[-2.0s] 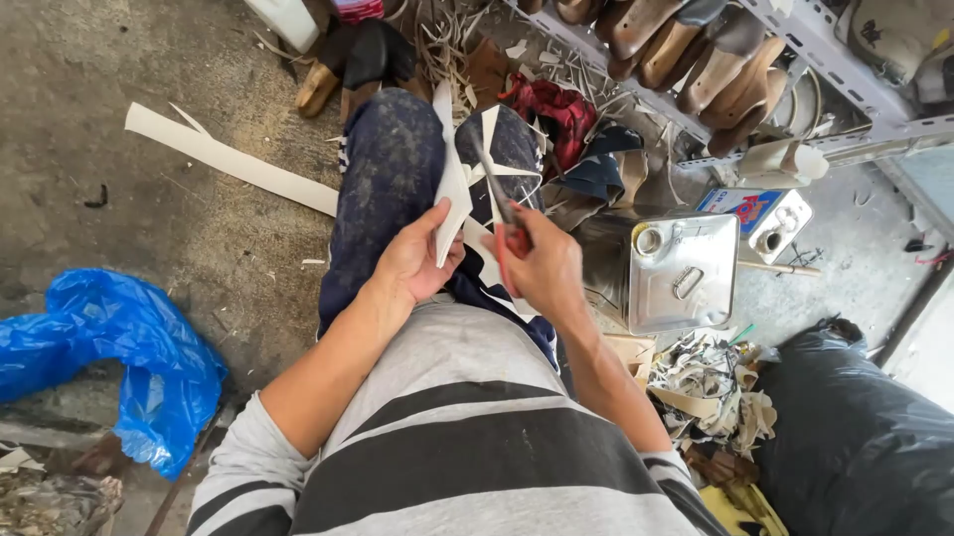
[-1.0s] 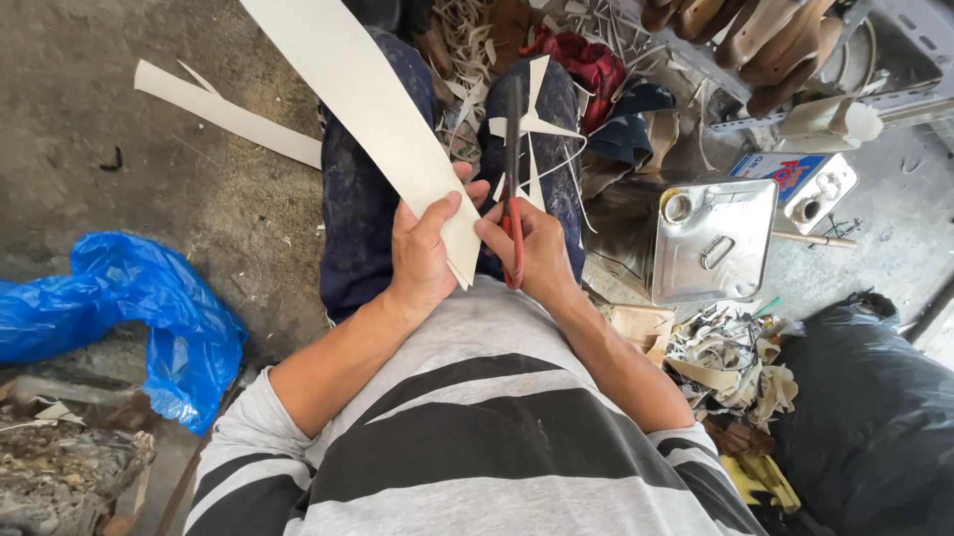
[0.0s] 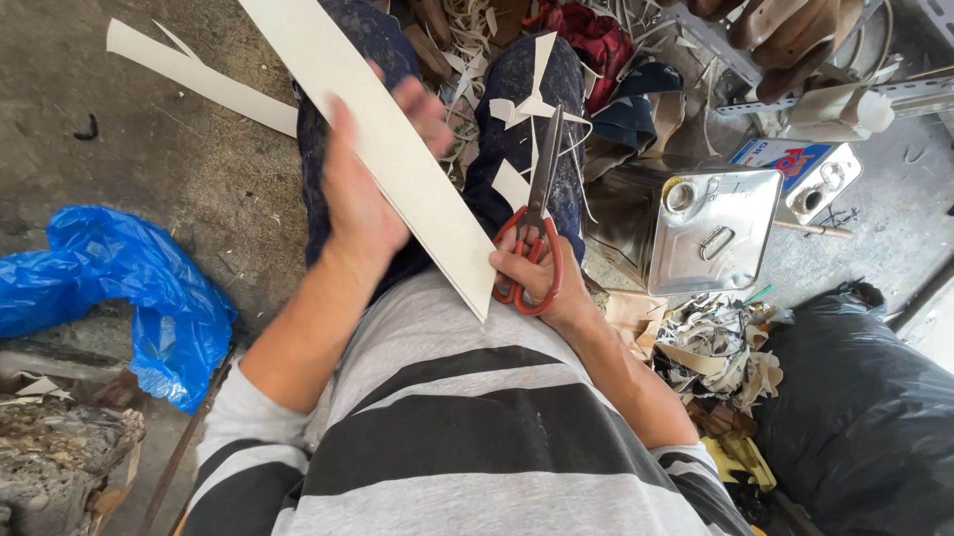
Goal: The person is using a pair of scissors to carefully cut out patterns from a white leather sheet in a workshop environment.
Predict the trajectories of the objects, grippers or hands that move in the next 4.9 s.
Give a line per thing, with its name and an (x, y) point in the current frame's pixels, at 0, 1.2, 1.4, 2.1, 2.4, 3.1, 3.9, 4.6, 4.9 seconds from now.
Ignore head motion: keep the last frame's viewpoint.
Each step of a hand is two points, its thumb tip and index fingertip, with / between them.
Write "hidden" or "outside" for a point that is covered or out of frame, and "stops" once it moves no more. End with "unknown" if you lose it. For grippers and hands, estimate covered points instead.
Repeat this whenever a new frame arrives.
red-handled scissors: (534, 213) (522, 205) (530, 208) (517, 209) (590, 202) (516, 161) (480, 167) (486, 168) (491, 167)
stack of white leather strips: (380, 134) (379, 149) (382, 145) (379, 159) (380, 166) (386, 162) (378, 154) (382, 146) (379, 147)
small cream pattern template: (510, 185) (510, 185) (510, 185) (510, 185) (545, 196) (424, 229) (405, 227) stops
left hand: (337, 103)/(380, 74) (451, 186)/(444, 152) (470, 222)/(472, 191) (443, 247)/(434, 216) (438, 247)/(429, 214) (452, 266)/(444, 216) (429, 270)/(441, 228) (440, 253)/(446, 228) (437, 253)/(443, 227)
right hand: (492, 256)/(498, 257) (477, 252)/(497, 237) (482, 255)/(504, 236) (511, 234)/(532, 217) (592, 229)/(600, 217) (459, 224)/(484, 194) (440, 214)/(464, 193) (459, 216)/(460, 206) (459, 222)/(464, 205)

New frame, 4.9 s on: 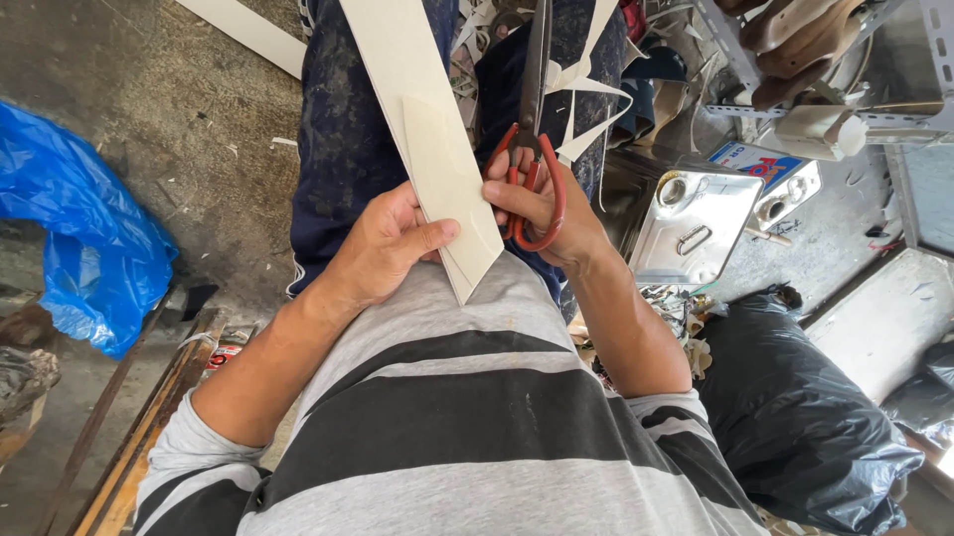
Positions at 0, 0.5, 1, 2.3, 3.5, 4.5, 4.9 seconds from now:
red-handled scissors: (526, 134) (529, 138) (523, 185) (462, 234) (484, 266) (661, 175) (675, 167)
stack of white leather strips: (408, 89) (409, 91) (381, 97) (412, 157) (462, 205) (524, 134) (522, 101)
small cream pattern template: (452, 189) (450, 190) (379, 218) (387, 281) (426, 316) (597, 149) (579, 101)
left hand: (464, 223)/(471, 195) (468, 221)/(468, 195) (406, 201)/(400, 183) (412, 242)/(418, 214) (442, 281)/(462, 250) (599, 141)/(574, 106) (575, 143)/(565, 115)
right hand: (483, 189)/(488, 171) (484, 188)/(493, 167) (510, 227)/(538, 216) (461, 276)/(475, 277) (474, 295)/(498, 312) (565, 228)/(576, 204) (581, 207)/(587, 194)

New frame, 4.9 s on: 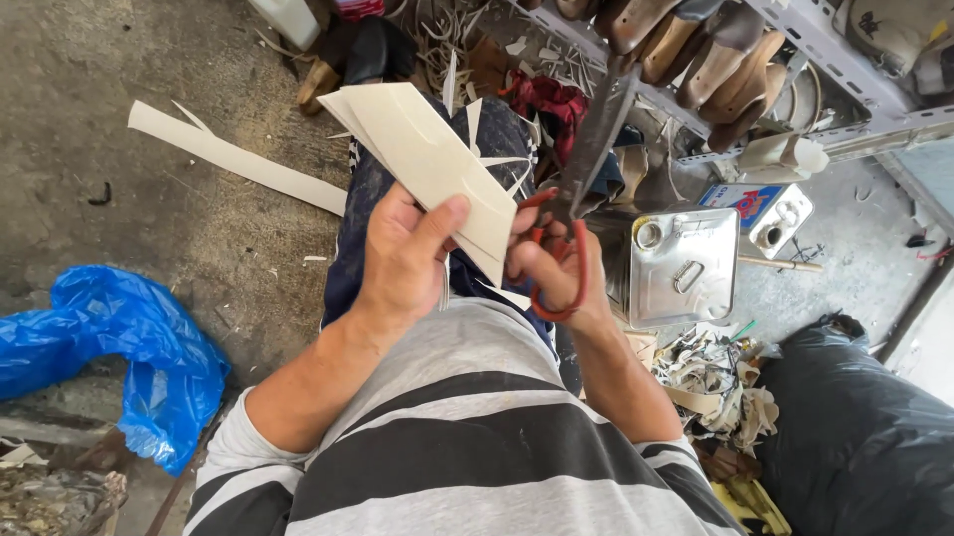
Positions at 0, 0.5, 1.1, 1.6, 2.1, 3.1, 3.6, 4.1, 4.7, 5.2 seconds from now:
red-handled scissors: (566, 201) (520, 271) (565, 221) (555, 246) (526, 271) (510, 306) (513, 308) (513, 308) (510, 301) (514, 285)
stack of white leather strips: (420, 176) (424, 171) (427, 191) (441, 220) (449, 243) (429, 294) (429, 296) (436, 306) (441, 321) (445, 327)
small cream pattern template: (432, 164) (429, 155) (443, 186) (454, 219) (456, 245) (433, 300) (433, 303) (441, 312) (446, 325) (448, 331)
left hand: (464, 195)/(457, 179) (443, 176)/(453, 162) (474, 233)/(463, 223) (445, 208)/(444, 207) (456, 234)/(447, 247) (449, 280)/(451, 272) (449, 283)/(455, 274) (458, 292)/(463, 280) (467, 305)/(470, 300) (474, 309)/(479, 300)
right hand: (502, 245)/(509, 236) (484, 270)/(499, 272) (503, 260)/(512, 258) (492, 279)/(505, 264) (491, 309)/(494, 301) (488, 341)/(481, 314) (492, 341)/(506, 344) (492, 337)/(501, 341) (496, 328)/(501, 337) (493, 308)/(506, 318)

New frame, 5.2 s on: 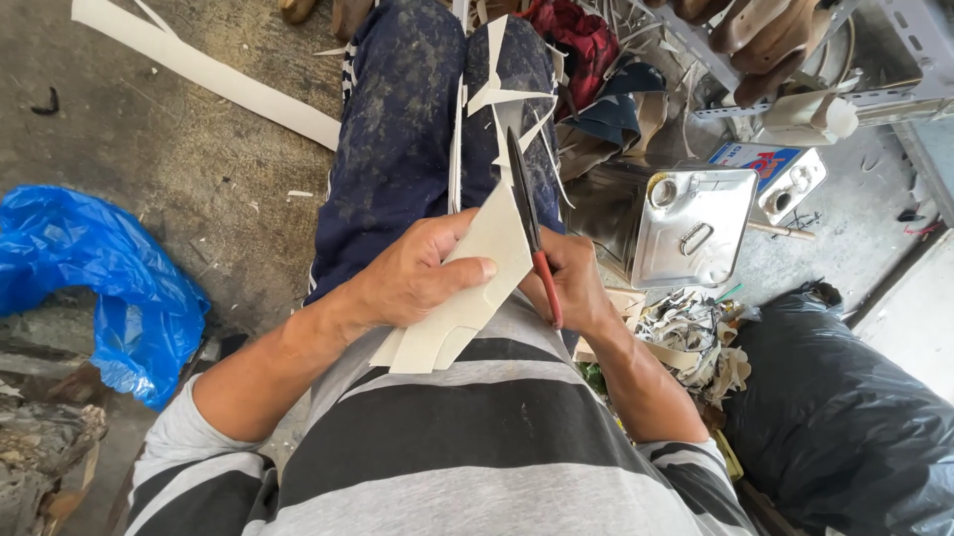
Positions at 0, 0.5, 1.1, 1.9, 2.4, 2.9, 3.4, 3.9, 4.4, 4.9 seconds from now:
red-handled scissors: (534, 241) (559, 196) (518, 248) (526, 267) (526, 262) (524, 262) (526, 260) (534, 262) (542, 257) (548, 241)
stack of white leather strips: (462, 286) (429, 148) (426, 113) (445, 145) (454, 151) (455, 163) (463, 169) (459, 189) (463, 197) (473, 198)
small cream pattern template: (465, 290) (443, 145) (441, 109) (456, 140) (465, 146) (465, 159) (472, 165) (469, 187) (474, 195) (484, 196)
left hand: (496, 268)/(501, 258) (428, 122)/(419, 80) (470, 180)/(450, 101) (471, 209)/(461, 119) (478, 216)/(458, 126) (483, 227)/(464, 134) (486, 234)/(471, 155) (480, 221)/(461, 150) (488, 226)/(475, 174) (497, 222)/(487, 187)
right hand: (508, 264)/(521, 277) (495, 241)/(509, 189) (505, 290)/(495, 282) (512, 299)/(531, 303) (507, 297)/(523, 298) (500, 294)/(528, 304) (507, 293)/(526, 302) (507, 299)/(526, 295) (515, 289)/(541, 294) (516, 275)/(529, 276)

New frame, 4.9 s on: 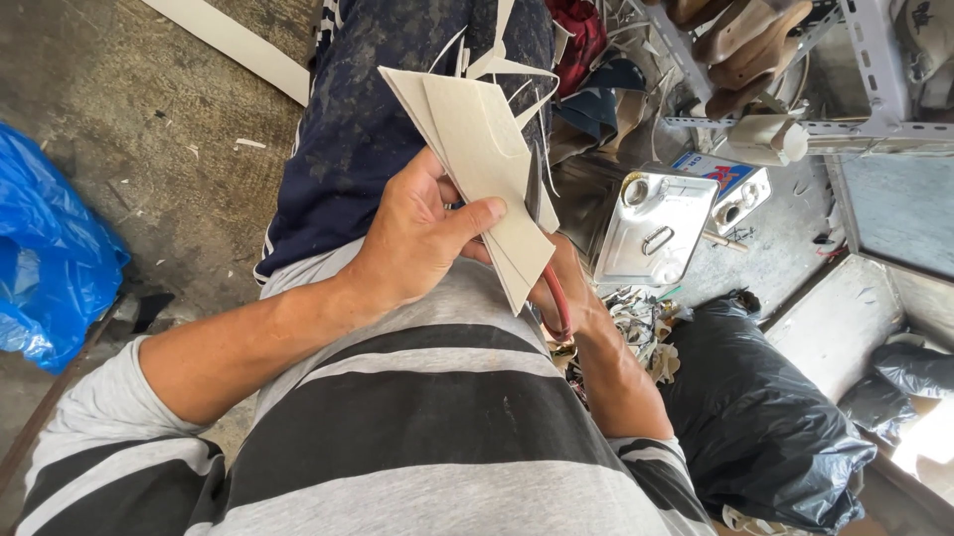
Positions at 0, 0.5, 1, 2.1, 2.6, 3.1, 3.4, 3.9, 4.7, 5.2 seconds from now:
red-handled scissors: (543, 231) (543, 208) (550, 191) (570, 171) (590, 110) (547, 195) (525, 240) (525, 250) stops
stack of white leather strips: (477, 176) (479, 177) (490, 175) (508, 166) (513, 162) (484, 142) (475, 177) (462, 188) (472, 207) (477, 215)
small cream pattern template: (489, 176) (491, 177) (500, 175) (515, 163) (520, 157) (496, 145) (481, 180) (469, 191) (478, 210) (482, 217)
left hand: (502, 205)/(492, 166) (508, 199)/(493, 171) (519, 192)/(503, 168) (531, 187)/(520, 175) (532, 186)/(527, 165) (499, 165)/(494, 162) (476, 187)/(469, 189) (469, 208)/(473, 197) (478, 219)/(468, 220) (487, 225)/(478, 224)
right hand: (507, 262)/(518, 264) (510, 235)/(517, 239) (532, 244)/(535, 245) (529, 224)/(529, 227) (527, 198)/(524, 201) (487, 225)/(494, 228) (505, 287)/(485, 259) (504, 295)/(509, 270) (509, 291)/(522, 284) (509, 300)/(512, 291)

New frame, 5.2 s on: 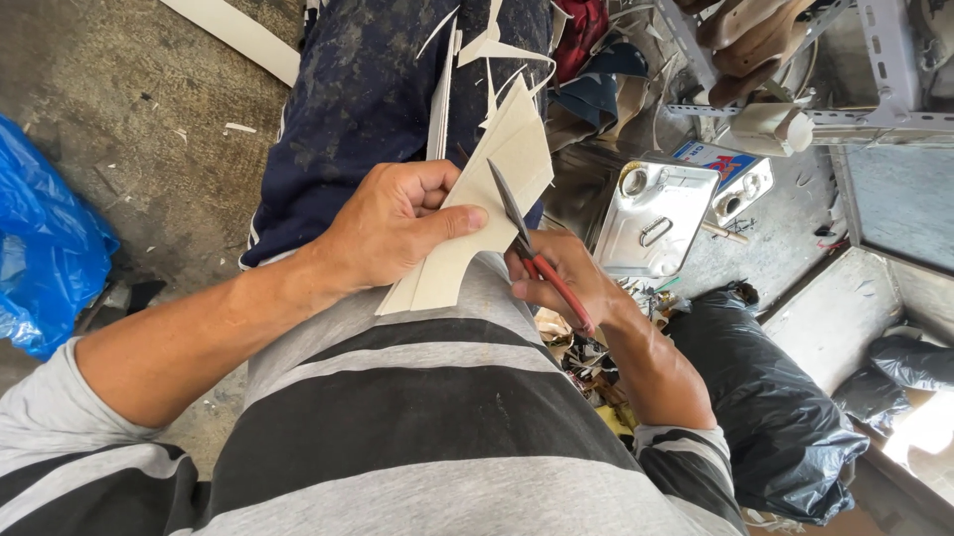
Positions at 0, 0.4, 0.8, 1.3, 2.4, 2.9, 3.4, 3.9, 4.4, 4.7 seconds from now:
red-handled scissors: (523, 243) (525, 246) (528, 246) (535, 231) (520, 164) (521, 166) (565, 207) (601, 166) (611, 152) (603, 114)
stack of white leather strips: (474, 205) (477, 208) (481, 212) (491, 202) (495, 230) (499, 239) (443, 128) (456, 148) (488, 154) (502, 196)
small cream pattern template: (480, 208) (483, 211) (489, 215) (499, 202) (503, 230) (507, 239) (451, 125) (460, 144) (489, 149) (499, 195)
left hand: (484, 216)/(475, 215) (489, 219)/(480, 218) (497, 216)/(492, 217) (509, 199)/(512, 200) (503, 189)/(502, 184) (505, 197)/(504, 192) (431, 102)/(434, 90) (413, 141)/(394, 127) (428, 174)/(410, 127) (488, 232)/(496, 202)
right hand: (507, 293)/(511, 284) (505, 292)/(503, 281) (496, 293)/(500, 290) (492, 256)/(511, 278) (484, 237)/(480, 251) (499, 241)/(496, 240) (524, 246)/(486, 213) (526, 182)/(528, 184) (539, 159)/(543, 152) (520, 145)/(533, 138)

